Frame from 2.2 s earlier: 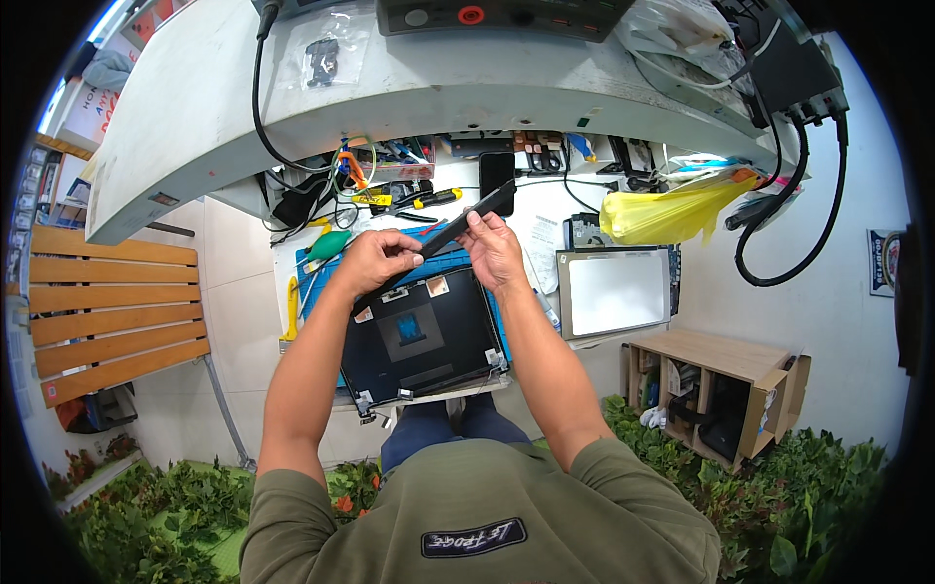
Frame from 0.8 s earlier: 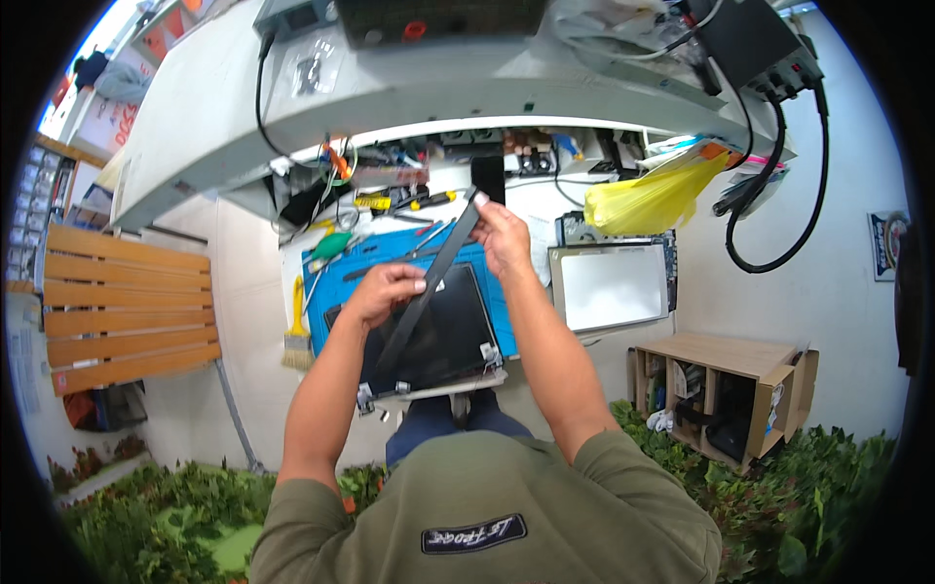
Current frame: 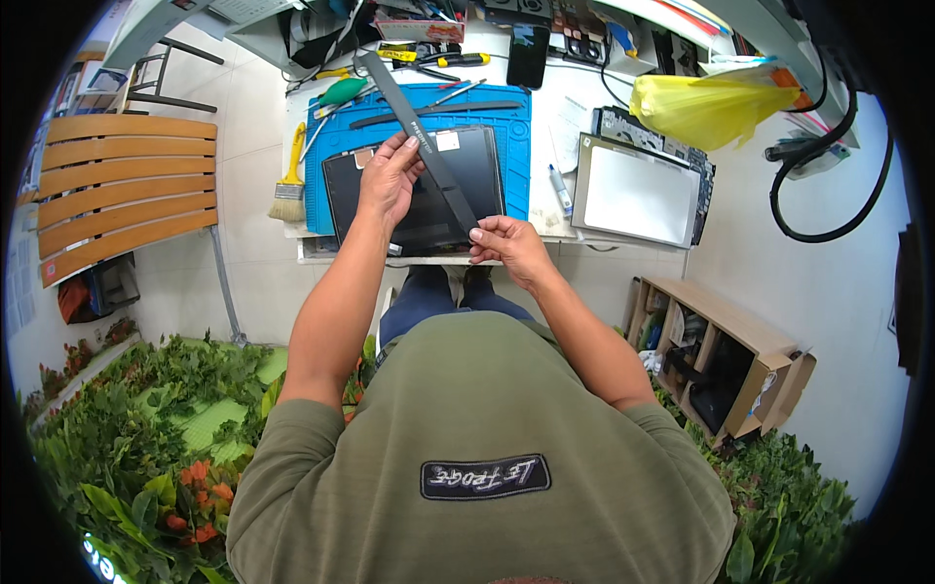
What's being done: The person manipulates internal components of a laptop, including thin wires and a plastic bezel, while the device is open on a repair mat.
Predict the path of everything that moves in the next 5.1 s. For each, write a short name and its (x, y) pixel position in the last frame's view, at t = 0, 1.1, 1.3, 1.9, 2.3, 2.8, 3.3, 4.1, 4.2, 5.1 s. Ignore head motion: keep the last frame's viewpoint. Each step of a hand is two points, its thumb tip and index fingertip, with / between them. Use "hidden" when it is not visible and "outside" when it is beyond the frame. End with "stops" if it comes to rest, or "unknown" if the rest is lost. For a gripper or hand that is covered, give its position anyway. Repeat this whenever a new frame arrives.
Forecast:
black plastic bezel strip with logo: (425, 145) (414, 238) (414, 241) (419, 242) stops
short thin black strip: hidden hidden hidden hidden hidden (475, 250) (539, 213) stops
left hand: (413, 140)/(414, 133) (412, 239)/(406, 238) (413, 241)/(406, 241) (420, 242)/(415, 240) (424, 236)/(420, 236) (415, 241)/(413, 242) (418, 251)/(411, 246) (422, 249)/(417, 249) (423, 249)/(418, 249) (412, 249)/(411, 251)
right hand: (475, 231)/(475, 229) (520, 237)/(512, 240) (519, 233)/(513, 234) (516, 232)/(512, 230) (472, 245)/(467, 230) (471, 249)/(468, 252) (539, 219)/(541, 218) (520, 236)/(522, 225) (514, 237)/(515, 227) (506, 232)/(507, 230)

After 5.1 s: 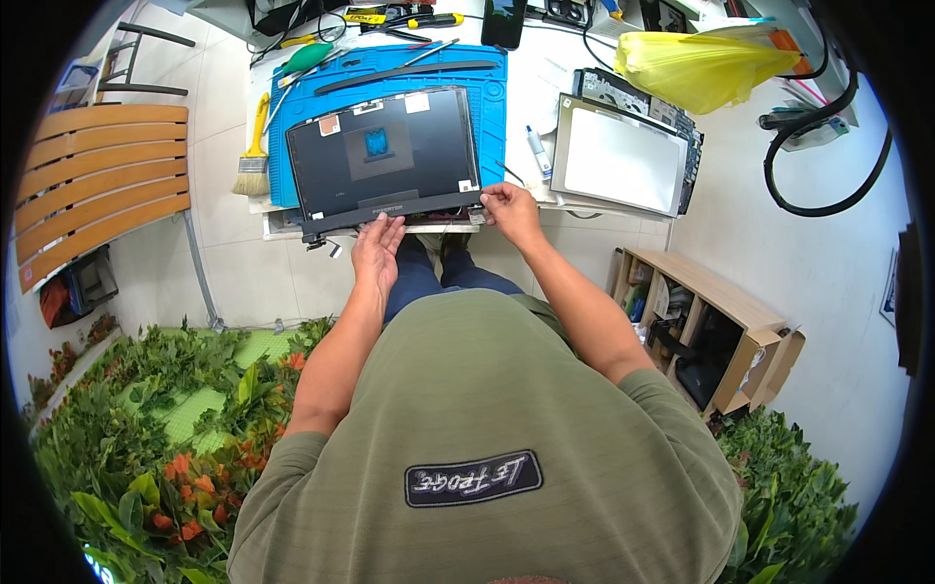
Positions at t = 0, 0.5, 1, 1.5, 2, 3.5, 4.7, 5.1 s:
left hand: (382, 216)/(381, 218) (380, 216)/(383, 219) (376, 216)/(381, 222) (407, 229)/(402, 238) (394, 221)/(394, 199) (273, 188)/(279, 152) (310, 235)/(309, 236) (302, 232)/(301, 225)
right hand: (482, 196)/(483, 194) (482, 196)/(482, 195) (483, 195)/(483, 194) (604, 152)/(596, 157) (798, 473)/(787, 444) (611, 160)/(601, 137) (487, 197)/(490, 188) (483, 197)/(484, 190)

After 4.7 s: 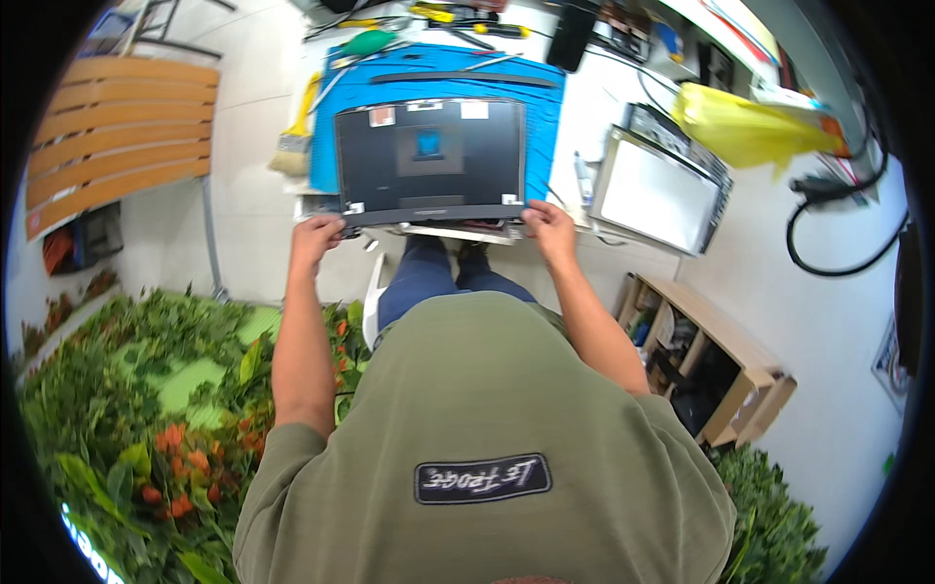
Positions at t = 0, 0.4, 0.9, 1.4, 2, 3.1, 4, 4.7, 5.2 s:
black plastic bezel strip with logo: (431, 215) (431, 208) (432, 215) (432, 216) (433, 219) (430, 186) (450, 114) (457, 90) (457, 85)
left hand: (342, 222)/(340, 222) (336, 218)/(335, 210) (332, 223)/(331, 213) (330, 226)/(331, 218) (338, 231)/(335, 222) (341, 196)/(339, 186) (352, 112)/(355, 106) (364, 92)/(365, 86) (326, 113)/(327, 109)
right hand: (526, 212)/(529, 203) (524, 213)/(525, 205) (529, 225)/(528, 216) (525, 227)/(526, 217) (527, 227)/(528, 222) (525, 187)/(527, 185) (547, 125)/(548, 123) (555, 103)/(552, 103) (565, 133)/(566, 136)

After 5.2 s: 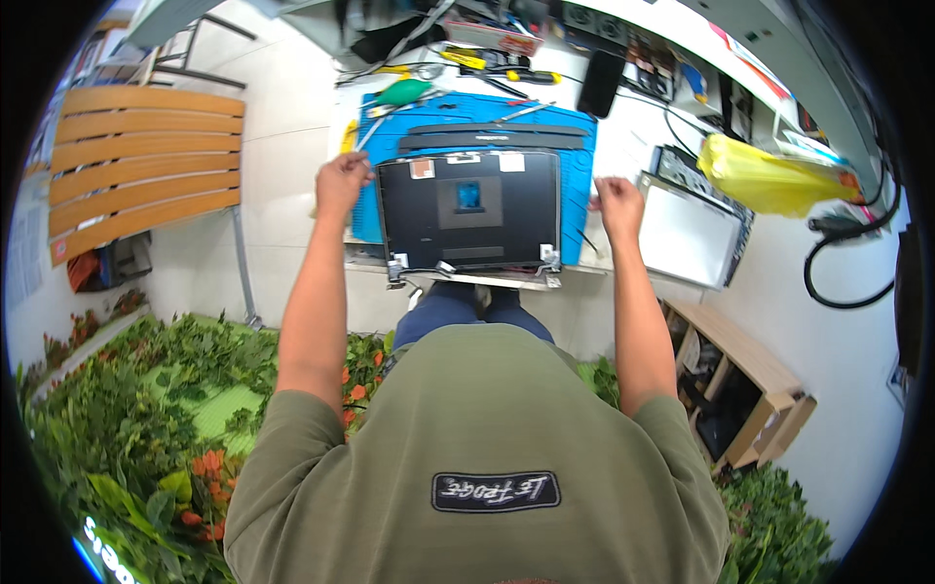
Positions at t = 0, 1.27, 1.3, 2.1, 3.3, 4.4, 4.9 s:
white-backed LCD panel: (687, 237) (687, 237) (687, 237) (686, 240) (649, 325) (495, 365) (479, 359)
left hand: (365, 162)/(365, 157) (367, 241)/(362, 231) (368, 243)/(363, 232) (643, 180)/(619, 158) (559, 286)/(554, 281) (448, 267)/(463, 255) (442, 268)/(448, 258)
right hand: (597, 180)/(598, 182) (620, 267)/(631, 258) (634, 272)/(646, 264) (692, 275)/(683, 271) (657, 340)/(665, 324) (497, 381)/(516, 368) (488, 372)/(505, 356)

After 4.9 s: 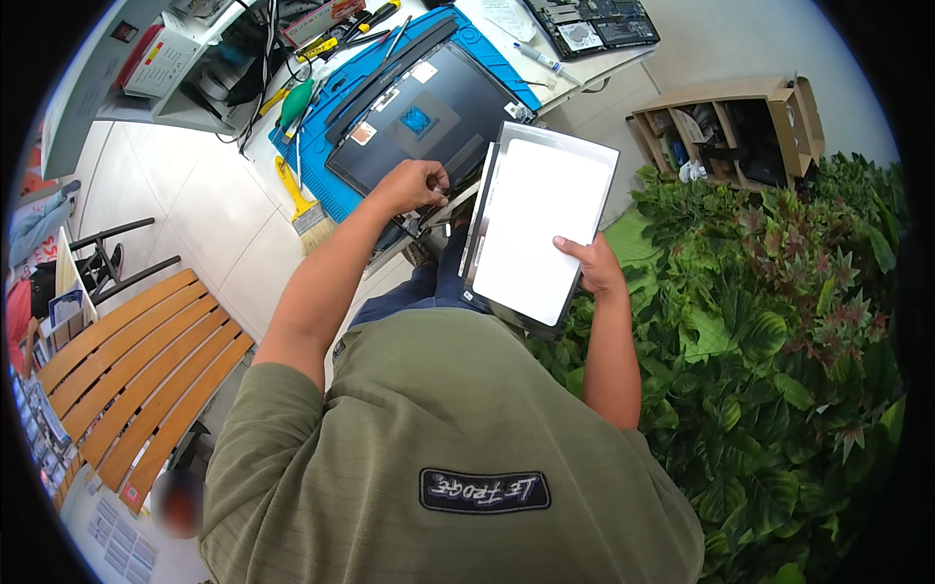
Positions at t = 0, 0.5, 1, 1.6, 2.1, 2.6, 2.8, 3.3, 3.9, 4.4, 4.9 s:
white-backed LCD panel: (539, 228) (533, 206) (534, 201) (530, 200) (524, 195) (516, 192) (514, 192) (511, 188) stops
right hand: (557, 238)/(558, 221) (558, 216)/(553, 201) (557, 211)/(553, 198) (552, 210)/(550, 196) (547, 207)/(544, 192) (540, 205)/(536, 190) (537, 204)/(533, 188) (535, 199)/(531, 183) stops

